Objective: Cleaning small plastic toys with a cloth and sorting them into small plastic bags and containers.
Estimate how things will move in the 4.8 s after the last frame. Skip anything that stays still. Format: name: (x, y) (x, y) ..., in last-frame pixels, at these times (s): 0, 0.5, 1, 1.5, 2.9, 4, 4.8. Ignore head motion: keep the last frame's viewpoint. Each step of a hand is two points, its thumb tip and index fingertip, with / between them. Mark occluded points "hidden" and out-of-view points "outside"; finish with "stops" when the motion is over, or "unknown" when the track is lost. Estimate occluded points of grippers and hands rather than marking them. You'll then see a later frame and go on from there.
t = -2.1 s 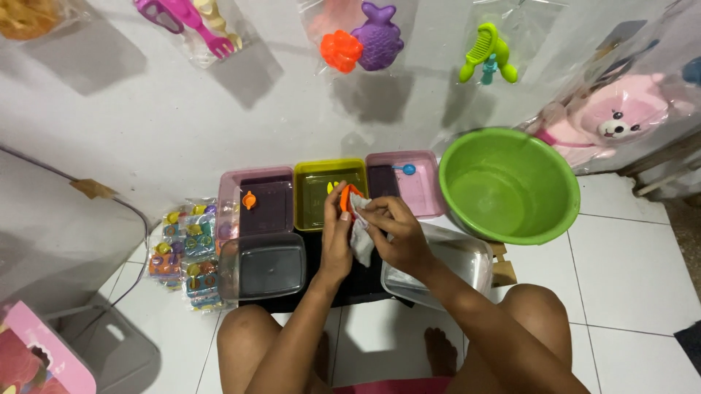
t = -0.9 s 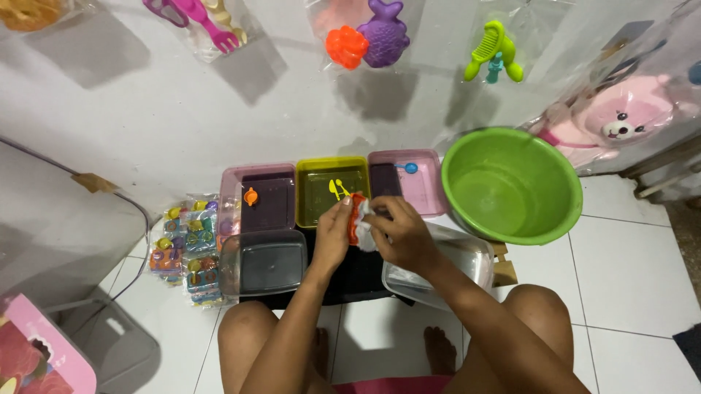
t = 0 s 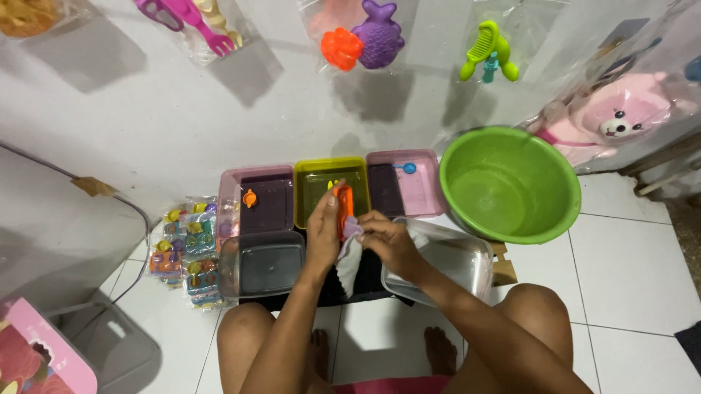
purple and white cloth: (349, 256) (352, 243) (357, 234) (367, 237) (349, 254) (358, 233) (366, 245)
left hand: (331, 196)/(343, 180) (329, 199)/(342, 176) (331, 202)/(344, 179) (330, 199)/(346, 182) (346, 198)/(356, 210) (345, 193)/(356, 212) (353, 209)/(353, 182)
right hand: (360, 237)/(355, 237) (356, 242)/(350, 238) (360, 234)/(350, 227) (370, 221)/(367, 211) (353, 254)/(354, 252) (362, 234)/(362, 232) (368, 235)/(366, 234)

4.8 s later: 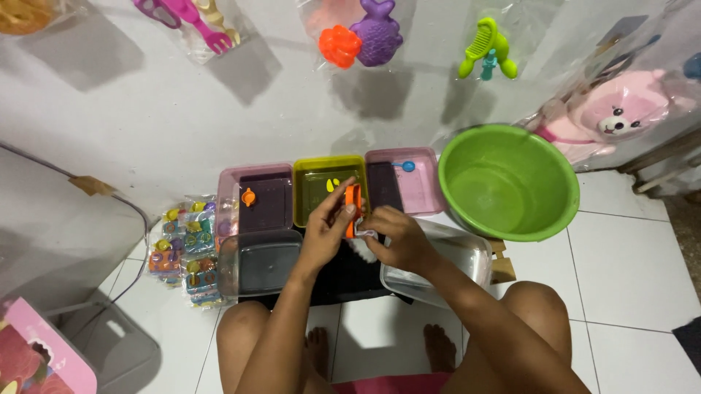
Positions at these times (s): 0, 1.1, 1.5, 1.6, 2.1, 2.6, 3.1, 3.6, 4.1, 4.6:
orange plastic toy tray: (353, 208) (349, 215) (346, 213) (352, 214) (355, 213) (351, 215) (357, 223) (354, 215) (349, 214) (349, 207)
purple and white cloth: (363, 244) (362, 234) (366, 245) (361, 250) (359, 230) (356, 230) (361, 221) (369, 244) (353, 219) (351, 232)
left hand: (350, 208)/(349, 180) (337, 199)/(352, 201) (329, 192)/(348, 209) (338, 196)/(354, 218) (340, 198)/(356, 222) (333, 197)/(351, 221) (347, 204)/(361, 226) (341, 204)/(362, 213) (333, 199)/(346, 223) (337, 202)/(355, 217)
right hand: (365, 234)/(363, 232) (367, 228)/(354, 220) (376, 215)/(367, 205) (366, 222)/(355, 212) (362, 229)/(344, 221) (362, 229)/(347, 223) (368, 220)/(353, 214) (375, 205)/(371, 200) (360, 229)/(342, 226) (355, 238)/(344, 232)

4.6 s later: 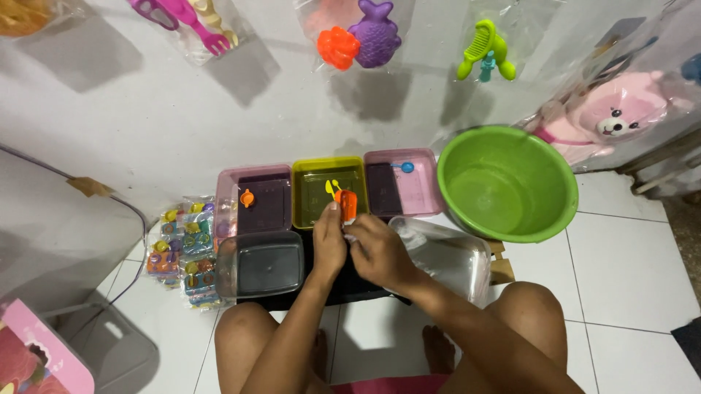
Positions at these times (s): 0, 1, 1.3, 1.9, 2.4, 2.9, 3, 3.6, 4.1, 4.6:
orange plastic toy tray: (347, 208) (339, 211) (340, 218) (337, 213) (356, 221) (345, 214) (340, 214) (347, 222) (344, 231) (349, 280)
purple and white cloth: (349, 233) (350, 263) (367, 227) (364, 230) (381, 225) (371, 220) (375, 218) (355, 211) (357, 226) (369, 285)
left hand: (335, 203)/(353, 218) (321, 202)/(334, 190) (327, 203)/(340, 200) (326, 202)/(333, 189) (349, 212)/(359, 192) (333, 204)/(341, 185) (325, 203)/(334, 186) (337, 211)/(350, 194) (337, 229)/(348, 204) (340, 282)/(342, 251)
right hand: (354, 239)/(342, 233) (360, 239)/(348, 238) (368, 223)/(355, 216) (374, 210)/(369, 205) (383, 202)/(380, 208) (387, 211)/(379, 203) (389, 208)/(384, 201) (354, 228)/(356, 229) (356, 249)/(349, 244) (367, 317)/(352, 308)

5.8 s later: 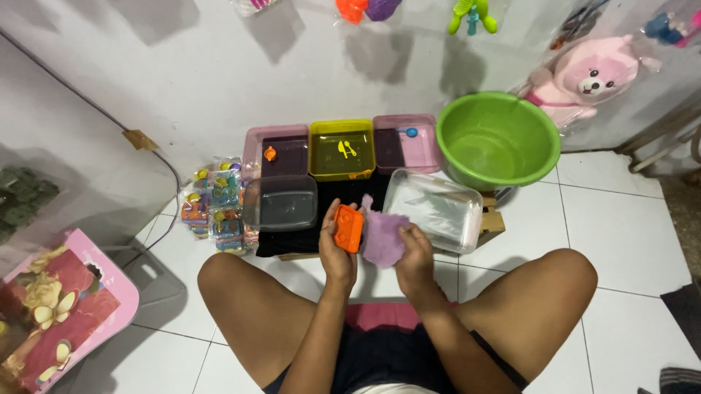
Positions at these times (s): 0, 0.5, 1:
orange plastic toy tray: (348, 228) (361, 237) (362, 240)
purple and white cloth: (382, 235) (367, 220) (386, 237)
left hand: (333, 225)/(336, 201) (352, 238)/(354, 208) (350, 237)/(353, 215)
right hand: (401, 228)/(395, 226) (374, 240)/(366, 231) (395, 230)/(388, 226)

